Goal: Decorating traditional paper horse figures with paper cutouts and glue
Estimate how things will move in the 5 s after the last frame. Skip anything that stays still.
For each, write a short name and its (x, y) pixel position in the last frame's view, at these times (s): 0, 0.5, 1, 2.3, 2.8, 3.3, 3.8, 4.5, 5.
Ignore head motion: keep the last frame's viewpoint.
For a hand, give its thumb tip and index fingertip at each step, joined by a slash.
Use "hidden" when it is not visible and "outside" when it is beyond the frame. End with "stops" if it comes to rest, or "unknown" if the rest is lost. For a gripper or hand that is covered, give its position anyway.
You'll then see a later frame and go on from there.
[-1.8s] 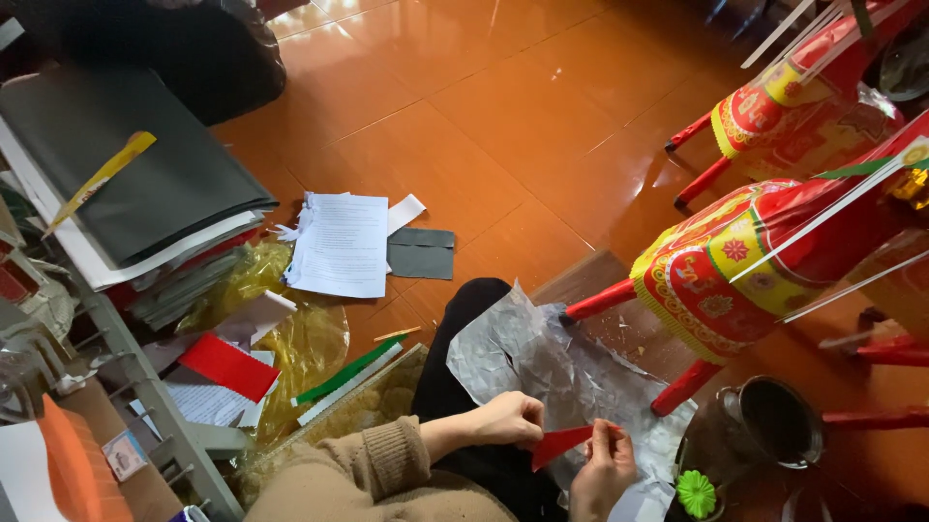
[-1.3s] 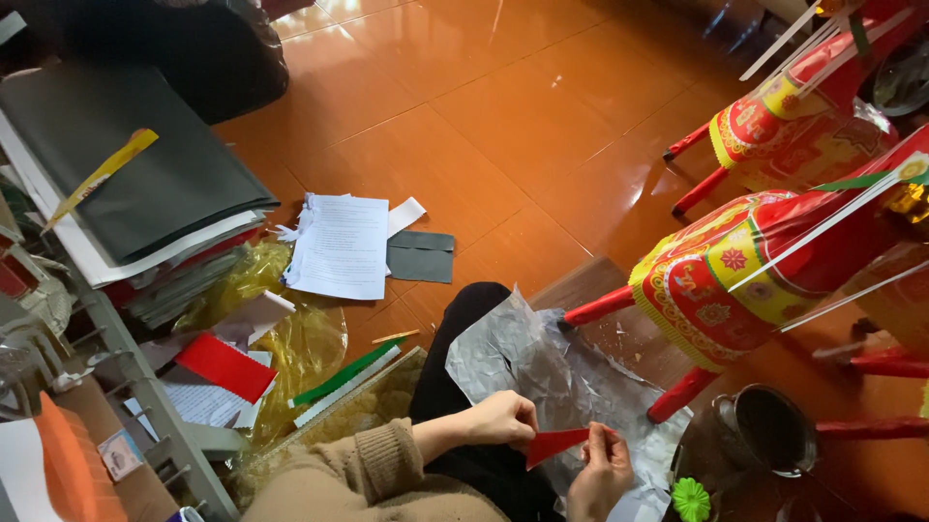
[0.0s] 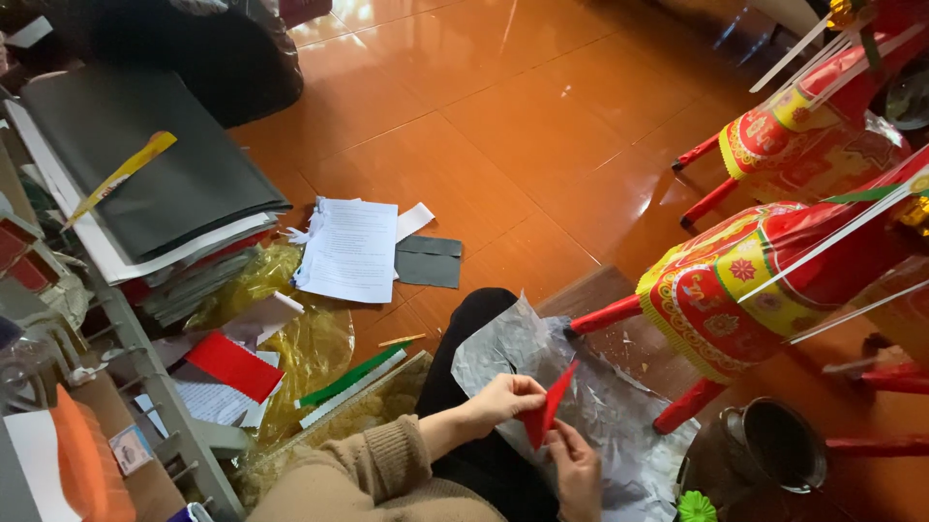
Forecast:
red paper cone: (547, 407) (546, 401) (545, 402) (561, 403) (562, 419) (562, 433) (563, 423) (612, 429) (616, 422)
left hand: (546, 402)/(547, 405) (541, 386)/(543, 396) (542, 394)/(544, 392) (485, 369)/(507, 349) (562, 428)/(561, 418) (555, 413)/(558, 425) (568, 428)/(570, 410) (576, 421)/(587, 398) (590, 419)/(590, 423)
right hand: (560, 431)/(554, 416) (550, 435)/(548, 428) (561, 430)/(548, 416) (566, 430)/(592, 408) (572, 434)/(577, 423) (579, 442)/(576, 441) (559, 437)/(565, 434) (592, 434)/(606, 429) (669, 441)/(675, 437)

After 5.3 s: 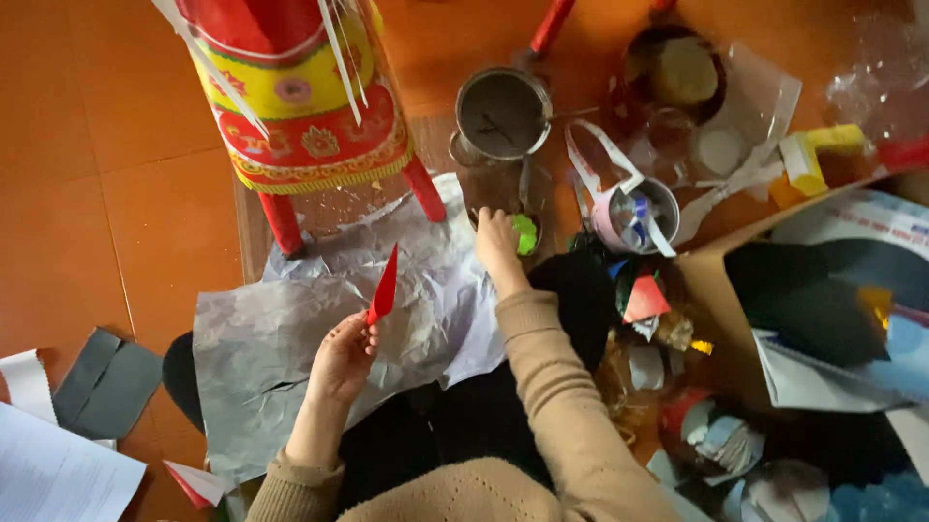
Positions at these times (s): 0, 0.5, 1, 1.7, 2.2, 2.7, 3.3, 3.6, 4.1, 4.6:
red paper cone: (385, 287) (389, 281) (384, 292) (406, 287) (434, 271) (423, 249) stops
red paper cone: (196, 484) (196, 484) (196, 484) (196, 484) (196, 484) (196, 484) (196, 484) (144, 467) (314, 388) (337, 388)
small cream stapler: (475, 232) (468, 228) (460, 225) (406, 325) (412, 308) (434, 279) (429, 283) (422, 304) (410, 350) (394, 409)
left hand: (366, 318)/(370, 316) (367, 312)/(373, 312) (360, 327)/(364, 328) (364, 313)/(367, 307) (375, 302)/(379, 297) (283, 304)/(269, 289) (196, 497)/(196, 493) (163, 475)/(161, 458) (307, 410)/(322, 379) (318, 408)/(329, 397)
right hand: (481, 234)/(485, 217) (468, 228)/(484, 212) (469, 231)/(483, 215) (389, 325)/(382, 305) (389, 301)/(400, 299) (429, 264)/(421, 264) (427, 260)/(409, 264) (412, 280)/(403, 282) (327, 400)/(325, 392) (367, 357)/(364, 357)

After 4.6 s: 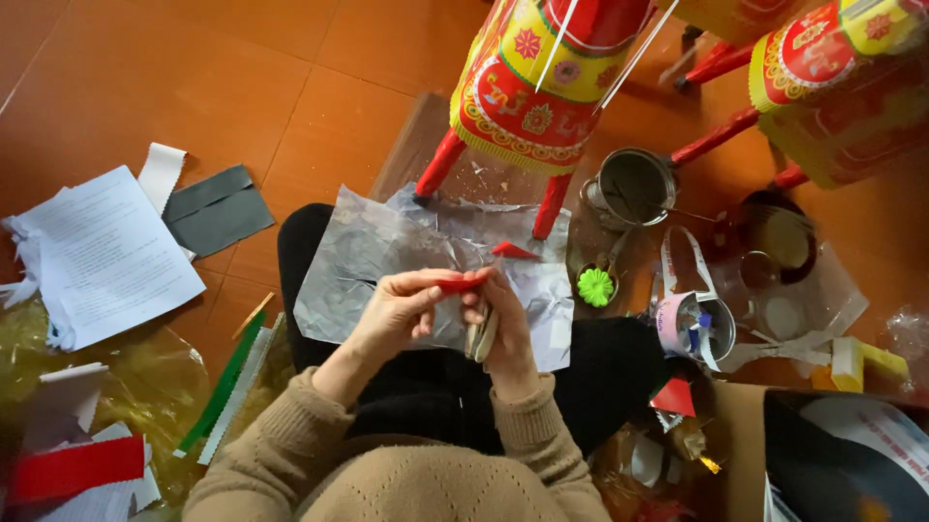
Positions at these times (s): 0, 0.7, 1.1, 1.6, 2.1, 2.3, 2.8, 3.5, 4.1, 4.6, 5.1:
red paper cone: (459, 283) (439, 293) (451, 267) (472, 253) (454, 254) (452, 253) (485, 276) (471, 248) (483, 256) (483, 247) (502, 244)
small cream stapler: (480, 331) (479, 334) (478, 316) (478, 294) (494, 283) (477, 284) (478, 299) (541, 276) (577, 264) stops
left hand: (444, 286)/(453, 284) (447, 294)/(446, 279) (442, 284)/(454, 266) (443, 281)/(448, 284) (431, 268)/(434, 271) (427, 266)/(431, 267) (431, 286)/(454, 274) (469, 257)/(460, 271) (467, 266)/(475, 259) (465, 256)/(470, 255) (484, 254)/(488, 251)
right hand: (482, 279)/(480, 278) (447, 309)/(455, 303) (441, 300)/(443, 297) (456, 284)/(467, 275) (517, 255)/(494, 259) (484, 269)/(472, 252) (450, 290)/(456, 288) (521, 270)/(516, 256) (588, 187)/(599, 184) (586, 190)/(602, 168) (604, 217)/(607, 182)

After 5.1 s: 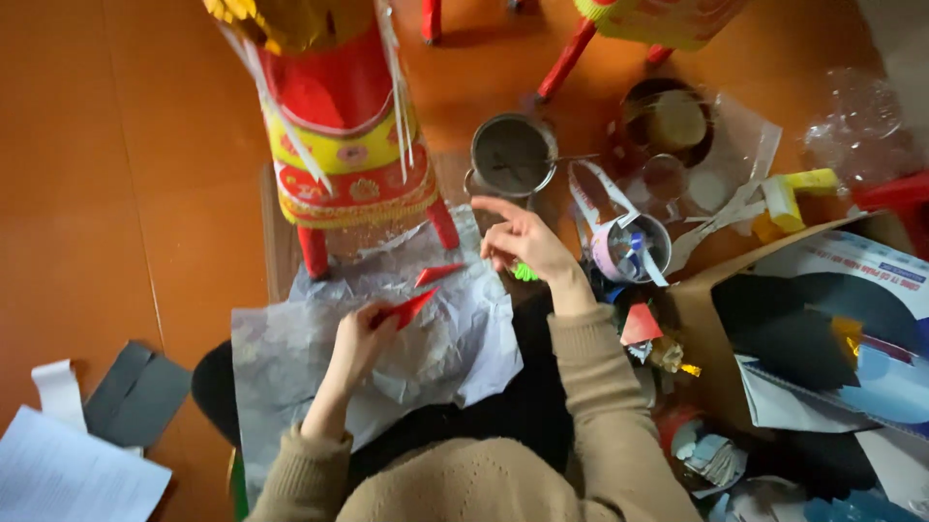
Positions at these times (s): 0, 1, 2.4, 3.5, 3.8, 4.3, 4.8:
red paper cone: (409, 307) (394, 345) (454, 296) (459, 293) (458, 293) (457, 292) (452, 301)
gold foil cutout: (690, 370) (690, 370) (558, 307) (467, 291) (465, 290) (462, 289) hidden
left hand: (400, 322)/(403, 314) (405, 346)/(411, 342) (461, 319)/(458, 304) (450, 309)/(455, 303) (450, 310)/(452, 305) (446, 307)/(449, 303) (442, 313)/(445, 310)
right hand: (486, 240)/(473, 203) (492, 328)/(491, 336) (557, 310)/(565, 305) (455, 289)/(443, 280) (452, 290)/(444, 285) (450, 288)/(443, 286) (447, 304)/(469, 268)

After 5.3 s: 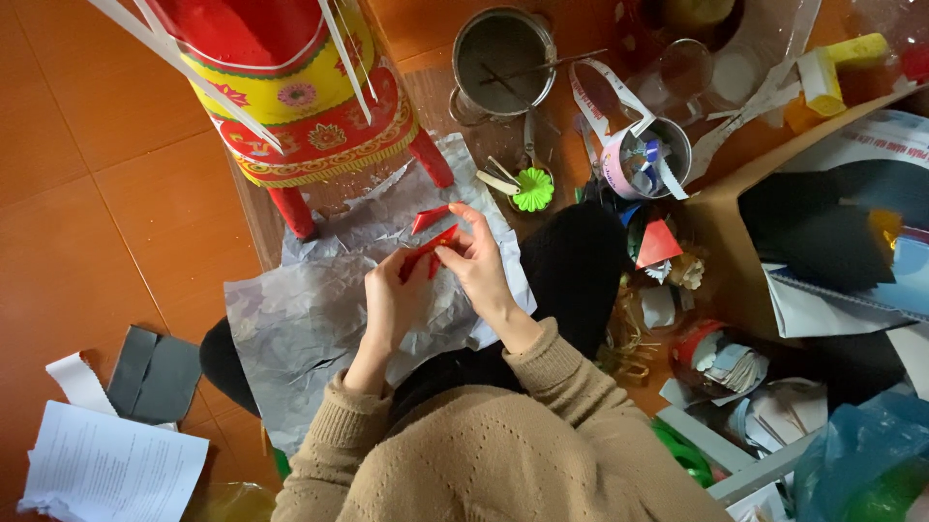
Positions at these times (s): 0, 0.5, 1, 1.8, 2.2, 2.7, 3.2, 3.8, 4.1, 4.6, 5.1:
red paper cone: (428, 218) (428, 218) (428, 218) (428, 218) (427, 220) (429, 224) (419, 254) (421, 317) (418, 293) (440, 262) (431, 262)
red paper cone: (436, 246) (436, 257) (429, 265) (440, 231) stops
left hand: (426, 261)/(428, 258) (421, 274)/(424, 270) (423, 273)/(426, 269) (430, 236)/(420, 208) (416, 225)/(409, 222) (426, 241)/(415, 236) (406, 263)/(411, 255) (420, 318)/(424, 324) (402, 302)/(411, 297) (418, 289)/(430, 272) (415, 274)/(422, 271)
right hand: (435, 252)/(451, 206) (432, 252)/(451, 202) (440, 243)/(453, 198) (457, 113)/(468, 88) (453, 130)/(462, 93) (451, 205)/(450, 159) (440, 244)/(427, 228) (461, 313)/(463, 313) (537, 267)/(541, 259) (704, 280)/(706, 282) (691, 267)/(695, 272)

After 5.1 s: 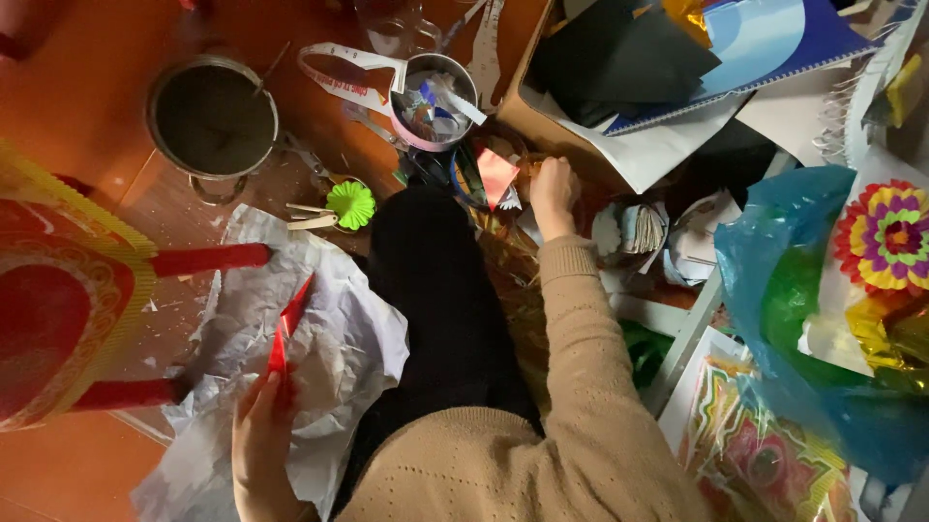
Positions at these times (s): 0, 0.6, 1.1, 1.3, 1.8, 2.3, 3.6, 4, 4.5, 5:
red paper cone: (277, 360) (280, 362) (303, 321) (280, 336) (212, 364) (233, 367) (267, 364) (267, 358) (258, 351) (222, 369)
red paper cone: (296, 304) (296, 304) (296, 304) (296, 304) (296, 304) (296, 304) (296, 304) (296, 304) (279, 325) (259, 348)
gold foil cutout: hidden (549, 174) (448, 226) (399, 251) (240, 333) (242, 381) (265, 357) (269, 349) (242, 357) (220, 364)
left hand: (274, 377)/(284, 366) (288, 387)/(290, 378) (302, 342)/(322, 329) (279, 354)/(297, 334) (222, 374)/(236, 342) (251, 382)/(245, 358) (281, 369)/(278, 352) (271, 379)/(266, 356) (264, 391)/(272, 381) (274, 380)/(249, 356)
right hand: (539, 174)/(546, 174) (559, 172)/(559, 170) (332, 302)/(317, 301) (297, 331)/(284, 331) (270, 327)/(269, 317) (232, 377)/(233, 371) (263, 352)/(213, 302) (268, 333)/(231, 291) (265, 316)/(234, 296) (277, 355)/(261, 363)

